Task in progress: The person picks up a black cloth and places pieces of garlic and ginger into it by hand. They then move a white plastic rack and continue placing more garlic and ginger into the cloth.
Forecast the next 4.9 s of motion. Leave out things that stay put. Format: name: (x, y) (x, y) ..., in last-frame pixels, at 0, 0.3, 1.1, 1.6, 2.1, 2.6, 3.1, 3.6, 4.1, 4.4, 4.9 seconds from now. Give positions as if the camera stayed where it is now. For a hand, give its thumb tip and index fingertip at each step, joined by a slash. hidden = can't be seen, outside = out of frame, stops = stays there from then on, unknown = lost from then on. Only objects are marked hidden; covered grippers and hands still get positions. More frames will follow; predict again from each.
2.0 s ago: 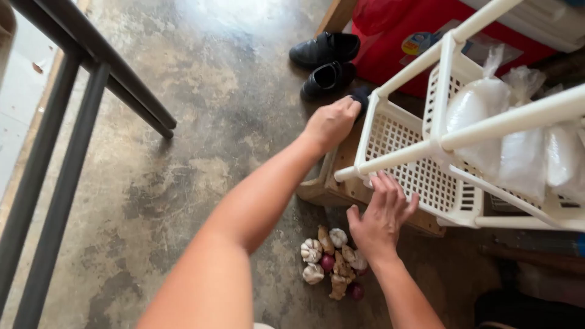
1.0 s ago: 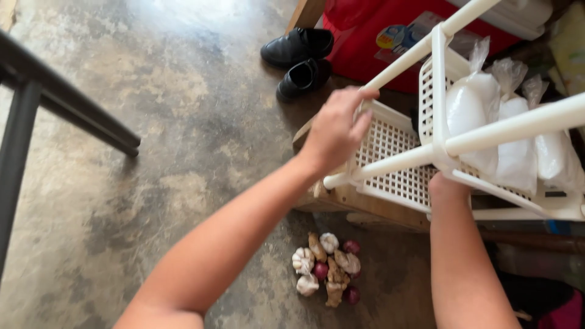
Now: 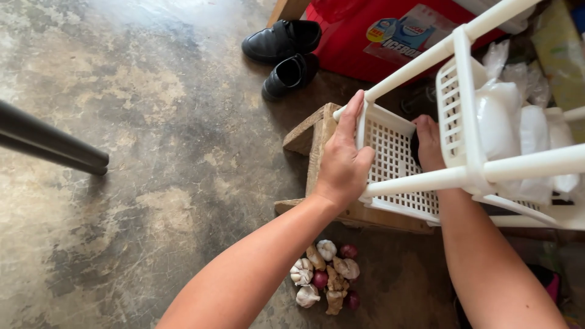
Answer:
black cloth: (415, 146) (385, 130) hidden hidden hidden (375, 138) (395, 193) (449, 209) (438, 182) (424, 179) (399, 173)
white plastic tiered rack: (512, 137) (509, 129) (518, 152) (508, 153) (499, 153) (493, 149) (497, 153) (488, 148) (487, 147) (483, 147) (481, 146)
left hand: (364, 150)/(358, 91) (366, 151)/(356, 94) (366, 156)/(357, 98) (368, 154)/(368, 108) (362, 153)/(366, 102) (357, 136)/(358, 97) (361, 139)/(365, 95) (361, 137)/(357, 98) (359, 140)/(366, 103) (363, 141)/(368, 105) (359, 141)/(357, 102)
right hand: (421, 115)/(412, 127) (390, 94)/(374, 104) (430, 132)/(429, 128) (407, 173)/(402, 161) (387, 154)/(400, 138) (360, 148)/(348, 127) (391, 212)/(372, 201) (440, 226)/(438, 220) (424, 200)/(421, 195) (429, 178)/(430, 160) (404, 194)/(390, 168)

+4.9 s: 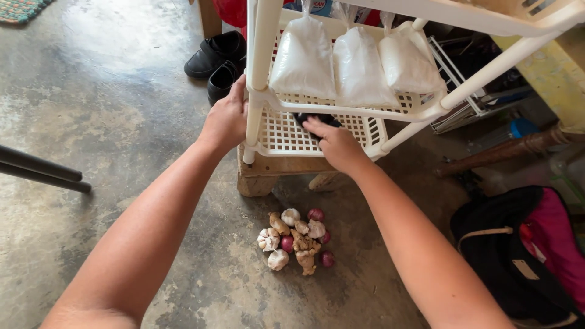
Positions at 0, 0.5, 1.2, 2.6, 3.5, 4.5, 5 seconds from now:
black cloth: (316, 123) (350, 119) (345, 118) (292, 126) (341, 174) (357, 160) (351, 159)
left hand: (250, 101)/(243, 72) (250, 99)/(243, 71) (249, 99)/(241, 72) (252, 101)/(240, 75) (240, 114)/(244, 90) (266, 131)/(262, 123) (265, 135)/(261, 121)
right hand: (327, 140)/(309, 122) (334, 121)/(344, 108) (315, 114)/(333, 98) (281, 145)/(273, 121) (368, 183)/(353, 156) (369, 155)/(365, 134) (314, 124)/(302, 114)

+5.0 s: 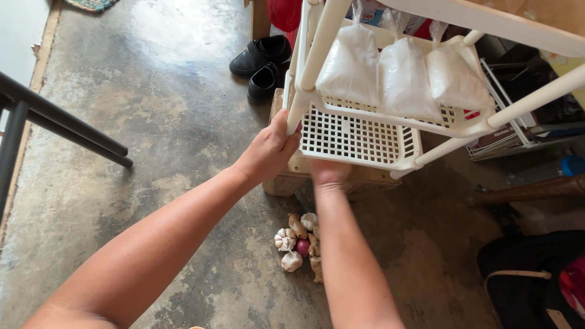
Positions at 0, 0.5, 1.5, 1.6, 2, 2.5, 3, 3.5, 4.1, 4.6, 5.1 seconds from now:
black cloth: (380, 172) (374, 172) (409, 142) (409, 144) (398, 142) (410, 197) (297, 176) (268, 163) (260, 150) (268, 138) (255, 149)
white plastic tiered rack: (399, 79) (399, 77) (386, 77) (388, 77) (388, 78) (389, 79) (395, 84) (395, 84) (396, 86) (401, 72) (402, 75)
left hand: (297, 135)/(296, 121) (296, 130)/(293, 121) (280, 132)/(283, 108) (283, 131)/(283, 111) (281, 130)/(279, 111) (286, 135)/(280, 98) (287, 165)/(295, 161) (264, 125)/(268, 117) (270, 83)/(277, 83) (302, 79)/(293, 42) (303, 83)/(299, 79)
right hand: (347, 132)/(336, 120) (381, 162)/(375, 143) (423, 117)/(400, 107) (423, 114)/(401, 102) (413, 111)/(400, 104) (429, 195)/(416, 190) (298, 177)/(294, 176) (347, 158)/(355, 143) (405, 123)/(409, 107) (418, 112)/(417, 89) (440, 104)/(434, 74)

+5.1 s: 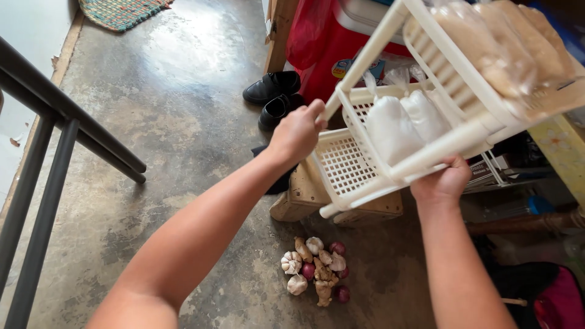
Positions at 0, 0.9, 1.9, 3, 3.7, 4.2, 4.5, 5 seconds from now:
black cloth: (274, 174) (289, 221) (304, 227) (312, 220) (320, 221) (335, 238) (340, 239) (349, 225)
white plastic tiered rack: (416, 126) (419, 142) (408, 149) (409, 136) (384, 113) (392, 125) (385, 125) (376, 118)
left hand: (325, 119)/(320, 115) (370, 231)/(362, 218) (371, 249)/(363, 231) (337, 173)/(342, 184) (331, 169)/(341, 182) (339, 186)/(348, 200) (344, 186)/(353, 196) (344, 179)/(353, 188)
right hand: (442, 151)/(436, 124) (452, 143)/(423, 133) (498, 186)/(469, 177) (510, 157)/(486, 140) (474, 110)/(455, 98) (466, 113)/(447, 102) (452, 101)/(435, 92) (434, 87)/(420, 79)

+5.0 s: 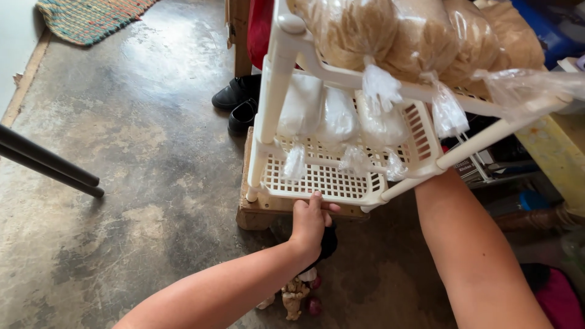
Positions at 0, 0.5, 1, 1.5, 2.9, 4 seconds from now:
black cloth: (324, 243) (314, 252) (293, 258) (364, 238) (363, 200) (296, 174)
white plastic tiered rack: (346, 123) (348, 120) (349, 129) (358, 128) (360, 134) (359, 133)
left hand: (317, 192)/(328, 200) (317, 193)/(319, 207) (355, 214)/(356, 207) (267, 185)/(262, 176) (275, 186)/(278, 161) (273, 190)/(268, 152)
right hand: (410, 83)/(394, 76) (424, 111)/(410, 102) (361, 245)/(359, 240) (388, 243)/(375, 218) (379, 195)/(375, 188) (302, 194)/(298, 191)

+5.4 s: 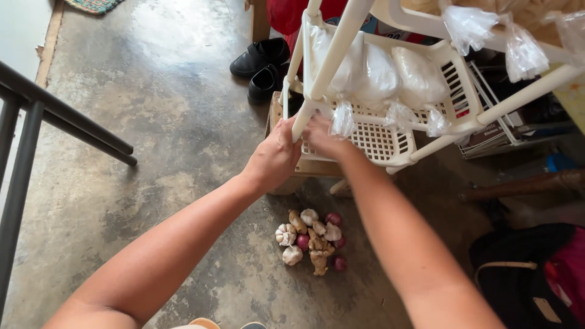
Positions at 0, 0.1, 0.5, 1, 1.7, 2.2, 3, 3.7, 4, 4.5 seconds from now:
black cloth: (297, 103) (304, 111) (315, 147) (318, 203) (300, 213) (251, 221) (241, 223) (243, 215) (273, 208) (253, 205)
white garlic bulb: (285, 234) (285, 234) (285, 234) (285, 234) (285, 234) (285, 227) (285, 215) (270, 209) (272, 206) (274, 201)
left hand: (299, 140)/(300, 114) (295, 141)/(298, 111) (299, 149)/(294, 120) (298, 201)/(295, 202) (252, 202)/(248, 201) (269, 212)/(278, 215) (261, 230)/(258, 229) (250, 192)/(268, 205) (279, 197)/(282, 193) (271, 194)/(280, 197)
right hand: (298, 133)/(288, 124) (289, 140)/(284, 131) (330, 154)/(325, 144) (368, 201)/(329, 185) (339, 200)/(341, 200) (266, 217)/(257, 218) (275, 225)/(287, 205) (268, 224)/(281, 197) (263, 224)/(278, 198) (277, 207)/(283, 197)

